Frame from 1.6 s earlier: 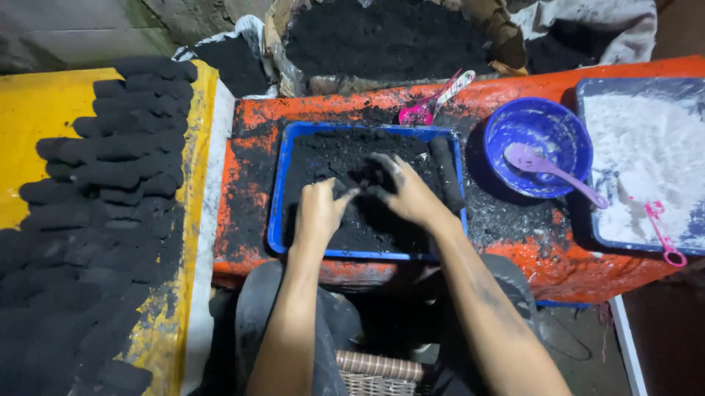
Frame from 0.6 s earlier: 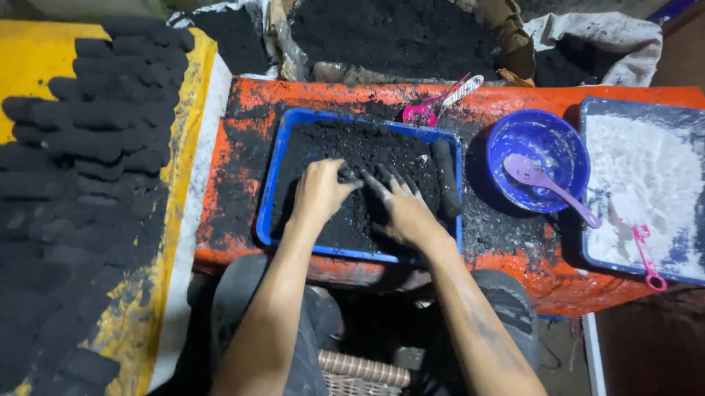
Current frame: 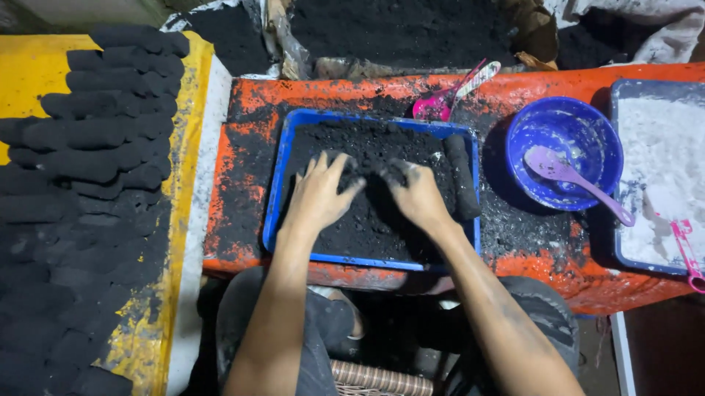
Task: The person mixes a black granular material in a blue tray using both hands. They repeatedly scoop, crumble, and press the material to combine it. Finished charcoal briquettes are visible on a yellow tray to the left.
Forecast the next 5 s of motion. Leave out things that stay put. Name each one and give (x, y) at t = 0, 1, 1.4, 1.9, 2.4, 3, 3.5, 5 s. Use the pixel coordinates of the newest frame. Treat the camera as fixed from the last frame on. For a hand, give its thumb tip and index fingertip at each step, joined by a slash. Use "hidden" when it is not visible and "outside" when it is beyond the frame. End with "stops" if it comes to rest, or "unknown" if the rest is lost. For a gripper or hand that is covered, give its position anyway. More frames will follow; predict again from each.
left hand: (359, 184)/(347, 156) (369, 227)/(370, 186) (365, 196)/(365, 179) (360, 185)/(351, 164) (343, 228)/(336, 210) (361, 184)/(358, 179) (367, 197)/(365, 177) (354, 169)/(346, 166)
right hand: (384, 179)/(381, 166) (398, 177)/(393, 171) (395, 176)/(393, 159) (396, 185)/(396, 176) (401, 187)/(402, 179) (397, 175)/(398, 172) (381, 216)/(383, 170) (389, 188)/(388, 154)

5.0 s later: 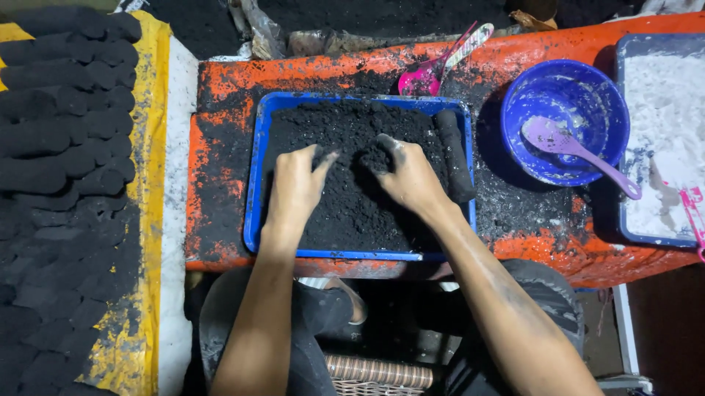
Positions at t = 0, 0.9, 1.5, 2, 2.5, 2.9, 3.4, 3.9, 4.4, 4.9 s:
left hand: (333, 157)/(324, 155) (340, 175)/(341, 160) (340, 158)/(335, 160) (336, 165)/(335, 156) (354, 175)/(358, 155) (342, 175)/(349, 147) (356, 189)/(347, 152) (334, 177)/(333, 159) (334, 178)/(331, 154) (379, 225)/(385, 177)
right hand: (372, 176)/(369, 139) (360, 188)/(352, 158) (362, 181)/(354, 160) (365, 171)/(361, 147) (361, 162)/(361, 146) (374, 169)/(367, 143) (375, 212)/(361, 162) (375, 179)/(369, 172) (377, 164)/(373, 148) (375, 156)/(375, 150)

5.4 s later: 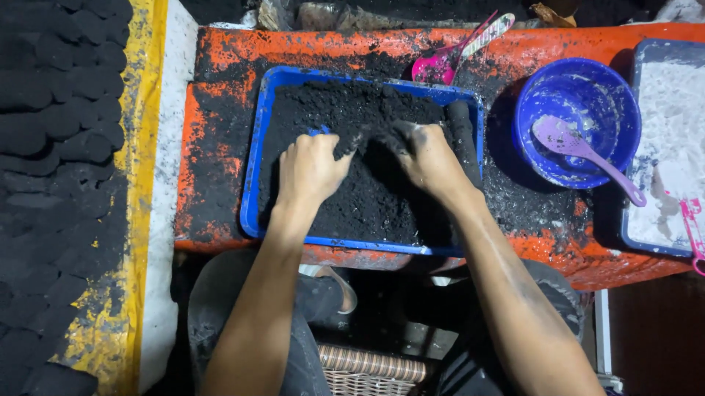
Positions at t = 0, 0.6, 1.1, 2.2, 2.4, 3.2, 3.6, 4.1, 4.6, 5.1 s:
left hand: (346, 163)/(340, 146) (354, 155)/(347, 140) (350, 148)/(339, 158) (346, 136)/(326, 96) (345, 140)/(330, 101) (370, 185)/(379, 145) (356, 153)/(346, 126) (359, 156)/(347, 119) (350, 161)/(344, 125) (347, 162)/(340, 126)
right hand: (388, 152)/(387, 138) (393, 150)/(388, 131) (369, 194)/(388, 137) (371, 152)/(378, 136) (386, 152)/(388, 162) (381, 135)/(381, 111) (424, 219)/(384, 146) (382, 164)/(376, 121) (406, 189)/(380, 148) (413, 204)/(415, 183)

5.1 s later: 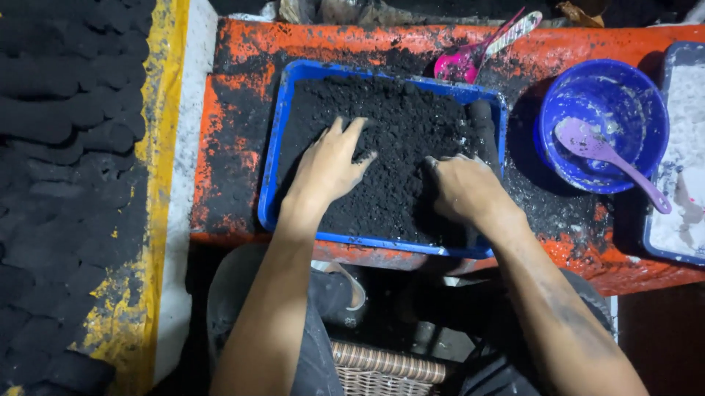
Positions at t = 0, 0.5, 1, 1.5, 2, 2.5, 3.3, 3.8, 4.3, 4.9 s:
left hand: (370, 159)/(365, 122) (371, 153)/(367, 121) (388, 197)/(377, 129) (365, 162)/(366, 124) (367, 143)/(358, 123) (363, 137)/(362, 122) (357, 127)/(351, 138) (366, 129)/(350, 111) (343, 169)/(346, 165) (394, 212)/(358, 128)
right hand: (433, 203)/(435, 183) (403, 208)/(393, 158) (421, 222)/(401, 140) (406, 163)/(402, 129) (419, 152)/(424, 141) (423, 148)/(433, 128) (386, 192)/(375, 145) (414, 156)/(413, 154) (401, 150)/(407, 110) (397, 140)/(405, 120)

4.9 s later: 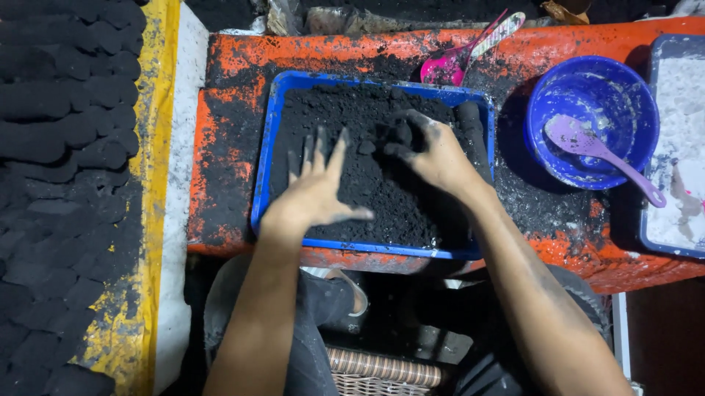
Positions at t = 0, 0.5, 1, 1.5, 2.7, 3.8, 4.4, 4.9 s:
left hand: (381, 216)/(343, 135) (357, 176)/(370, 138) (358, 148)/(353, 114) (353, 137)/(345, 121) (380, 183)/(393, 147) (344, 139)/(342, 123) (358, 132)/(336, 105) (360, 139)/(349, 114)
right hand: (381, 146)/(388, 125) (400, 144)/(397, 129) (375, 222)/(367, 132) (384, 157)/(390, 125) (395, 126)/(397, 106) (370, 211)/(358, 145) (378, 151)/(380, 126) (385, 154)/(382, 158)

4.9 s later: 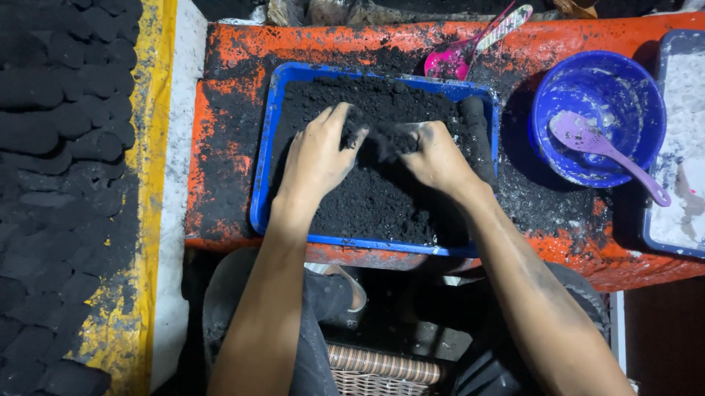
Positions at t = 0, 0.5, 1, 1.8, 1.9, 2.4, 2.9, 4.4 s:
left hand: (362, 133)/(351, 107) (376, 196)/(373, 181) (371, 227)/(366, 218) (365, 134)/(354, 111) (370, 135)/(360, 109) (349, 138)/(353, 129) (340, 143)/(335, 125) (351, 162)/(353, 140)
right hand: (388, 149)/(385, 152) (415, 138)/(410, 137) (412, 134)/(411, 129) (399, 148)/(392, 110) (404, 147)/(393, 108) (387, 143)/(386, 118) (388, 140)/(376, 98) (381, 223)/(376, 217)

